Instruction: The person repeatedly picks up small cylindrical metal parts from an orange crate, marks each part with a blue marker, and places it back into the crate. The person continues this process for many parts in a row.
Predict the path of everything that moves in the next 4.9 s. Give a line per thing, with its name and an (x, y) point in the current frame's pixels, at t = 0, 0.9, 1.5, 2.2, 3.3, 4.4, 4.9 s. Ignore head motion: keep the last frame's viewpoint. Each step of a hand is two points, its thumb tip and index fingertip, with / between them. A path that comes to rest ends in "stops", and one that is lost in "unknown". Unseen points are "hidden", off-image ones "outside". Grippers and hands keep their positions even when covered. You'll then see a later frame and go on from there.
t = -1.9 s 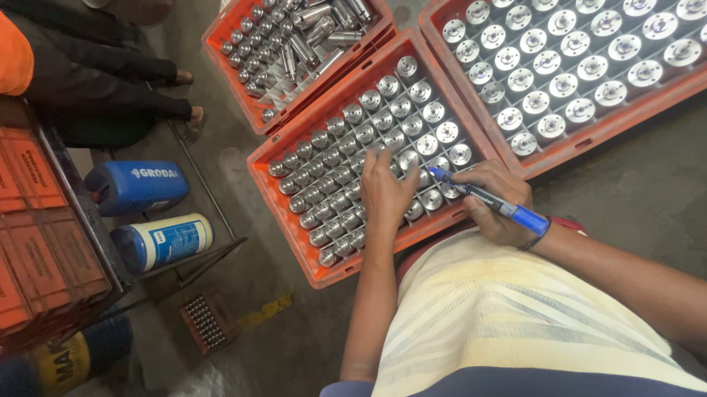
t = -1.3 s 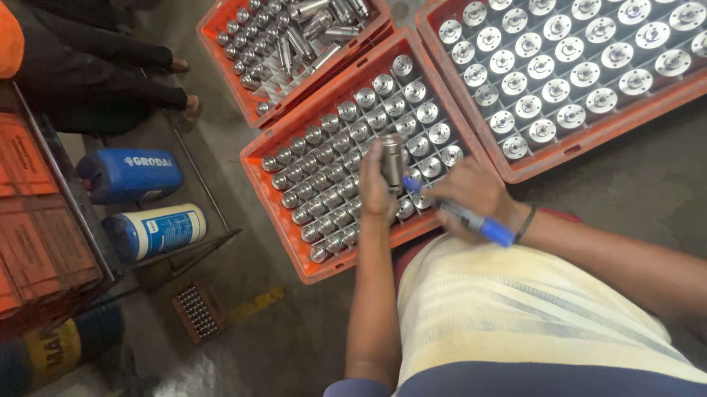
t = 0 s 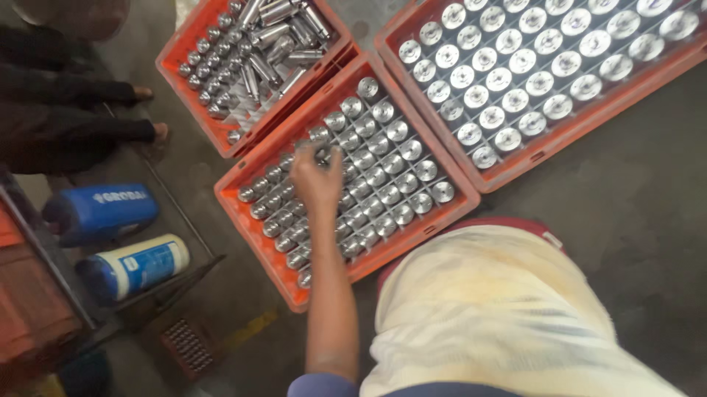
blue marker: hidden (437, 228) (441, 204) (453, 172) (426, 192) (401, 202) (404, 196)
shiny metal cylinder: (325, 157) (379, 177) (349, 154) hidden hidden hidden hidden
shiny metal cylinder: (335, 121) (335, 121) (335, 121) (304, 135) (332, 121) stops
shiny metal cylinder: (319, 136) (319, 136) (319, 136) (319, 136) (319, 136) (341, 176) (316, 135)
left hand: (337, 147)/(325, 142) (359, 162)/(386, 156) (361, 149)/(351, 138) (289, 134)/(295, 120) (342, 143)/(307, 125) (332, 161)/(337, 149) (317, 153)/(288, 147)
right hand: (625, 240)/(632, 227) (420, 221)/(414, 209) (413, 198)/(406, 187) (418, 170)/(417, 159) (401, 188)/(396, 173) (380, 201)/(370, 189) (381, 198)/(373, 182)

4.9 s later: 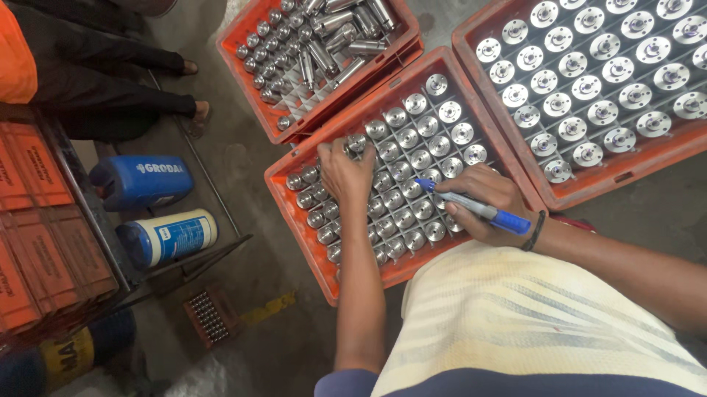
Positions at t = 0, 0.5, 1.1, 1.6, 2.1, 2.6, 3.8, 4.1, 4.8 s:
blue marker: (473, 205) (450, 210) (454, 221) (458, 208) (445, 236) (453, 219) (459, 214) (456, 225) (472, 206)
shiny metal cylinder: (356, 144) (388, 173) (383, 172) (358, 143) stops
shiny metal cylinder: hidden hidden hidden (356, 168) (388, 177) (368, 170) hidden hidden hidden
left hand: (372, 149)/(343, 139) (375, 159)/(390, 149) (375, 155)/(379, 154) (376, 169)/(354, 162) (367, 163)/(388, 156) (375, 162)/(371, 159) (385, 157)/(391, 148) (386, 154)/(394, 148) (356, 165)/(356, 157)
right hand: (447, 204)/(441, 187) (426, 211)/(420, 196) (432, 218)/(424, 208) (435, 207)/(429, 191) (424, 234)/(412, 221) (429, 218)/(421, 205) (433, 214)/(429, 200) (434, 222)/(427, 210) (446, 202)/(438, 190)

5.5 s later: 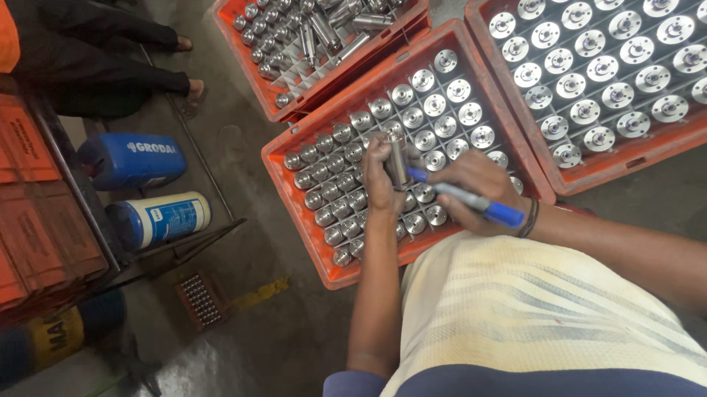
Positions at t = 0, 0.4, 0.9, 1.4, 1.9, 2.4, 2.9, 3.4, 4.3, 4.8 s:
blue marker: (465, 196) (480, 187) (444, 219) (455, 203) (462, 193) (459, 192) (465, 189) (439, 220) (447, 198) (455, 189)
left hand: (388, 144)/(397, 137) (405, 172)/(373, 154) (362, 154)/(382, 143) (377, 156)/(383, 148) (379, 184)/(354, 167) (386, 179)/(366, 178) (378, 177)/(360, 172) (320, 169)/(339, 154) (369, 179)/(350, 167) (343, 158)/(323, 154)
right hand: (440, 196)/(434, 183) (453, 183)/(446, 168) (425, 218)/(413, 207) (427, 203)/(420, 189) (436, 193)/(429, 177) (434, 193)/(426, 178) (439, 190)/(432, 175) (419, 217)/(409, 207) (423, 201)/(415, 186) (431, 192)/(421, 175)

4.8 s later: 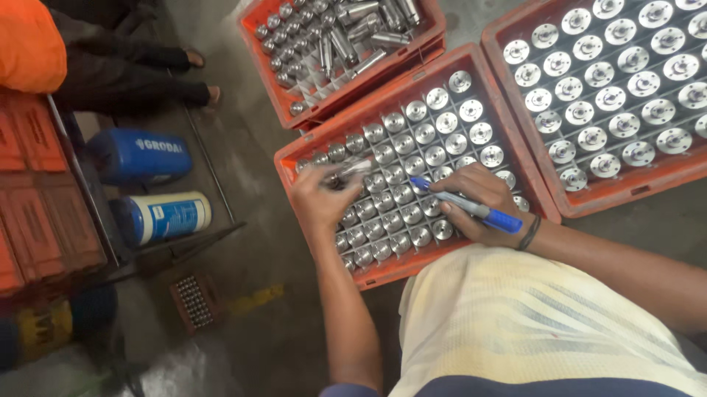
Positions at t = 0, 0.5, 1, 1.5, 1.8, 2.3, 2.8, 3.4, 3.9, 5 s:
blue marker: (465, 204) (443, 234) (449, 214) (460, 205) (435, 226) (448, 218) (450, 211) (449, 214) (441, 234) (452, 206)
shiny metal cylinder: (348, 173) (384, 190) (358, 170) hidden hidden hidden hidden hidden hidden hidden
shiny metal cylinder: (337, 152) (337, 152) (337, 152) (347, 149) (367, 178) (385, 188) (355, 142) stops
shiny metal cylinder: (320, 160) (320, 160) (320, 160) (320, 160) (320, 160) (320, 160) (332, 154) (379, 177) (383, 182) (337, 151)
left hand: (356, 168)/(336, 163) (366, 173)/(385, 165) (372, 166)/(358, 159) (355, 151)/(335, 143) (346, 156)/(372, 149) (380, 170)/(379, 159) (352, 160)/(329, 147) (356, 161)/(384, 160) (362, 167)/(381, 158) (334, 169)/(319, 155)
right hand: (441, 206)/(433, 189) (424, 235)/(413, 223) (427, 214)/(419, 202) (435, 205)/(429, 190) (414, 224)/(406, 213) (423, 219)/(415, 205) (427, 211)/(419, 197) (426, 214)/(418, 201) (415, 233)/(409, 224) (426, 208)/(418, 194)

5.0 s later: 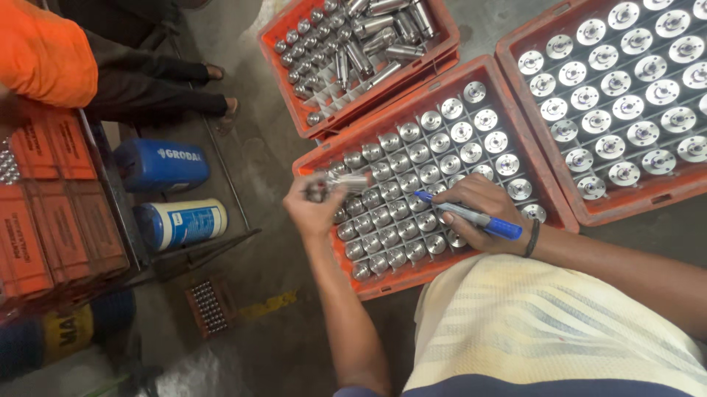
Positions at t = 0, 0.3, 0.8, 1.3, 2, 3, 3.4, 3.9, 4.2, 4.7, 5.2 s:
blue marker: (468, 214) (449, 217) (447, 236) (457, 218) (442, 249) (455, 221) (455, 222) (449, 231) (443, 238) (452, 222) (455, 219)
shiny metal cylinder: (340, 185) (389, 190) (388, 197) hidden hidden hidden hidden hidden hidden hidden hidden
shiny metal cylinder: hidden hidden hidden (354, 204) (388, 198) hidden hidden hidden hidden hidden hidden
shiny metal cylinder: hidden hidden hidden hidden hidden (352, 210) (336, 219) (385, 204) (385, 212) (345, 206) hidden
left hand: (351, 177)/(337, 163) (369, 175)/(383, 166) (377, 185)/(380, 171) (375, 198)/(351, 188) (367, 184)/(383, 178) (369, 215)/(344, 204) (303, 217)/(329, 198) (361, 187)/(376, 177) (376, 198)/(370, 183) (352, 207)/(338, 195) (321, 190)/(316, 178)
right hand: (442, 216)/(435, 202) (426, 217)/(419, 203) (426, 237)/(419, 227) (437, 221)/(428, 206) (423, 247)/(410, 237) (434, 223)/(425, 209) (434, 226)/(423, 212) (426, 234)/(414, 222) (424, 243)/(414, 231) (429, 225)/(420, 211) (430, 223)/(421, 211)

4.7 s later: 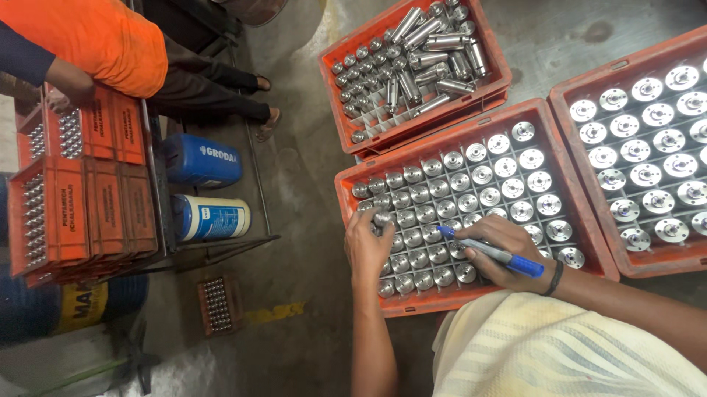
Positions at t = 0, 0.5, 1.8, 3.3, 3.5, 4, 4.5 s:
blue marker: (490, 250) (494, 248) (486, 248) (482, 249) (484, 249) (462, 254) (479, 248)
shiny metal cylinder: (360, 191) hidden hidden hidden (359, 190) (409, 217) (415, 225)
left hand: (388, 223)/(376, 210) (365, 203)/(360, 191) (387, 194)/(370, 182) (371, 197)/(350, 178) (371, 198)/(355, 189) (390, 201)/(399, 192) (408, 211)/(406, 200)
right hand: (466, 250)/(460, 236) (468, 249)/(461, 236) (465, 249)/(457, 236) (459, 250)/(453, 235) (461, 251)/(455, 235) (443, 255)/(435, 242) (456, 250)/(451, 237)

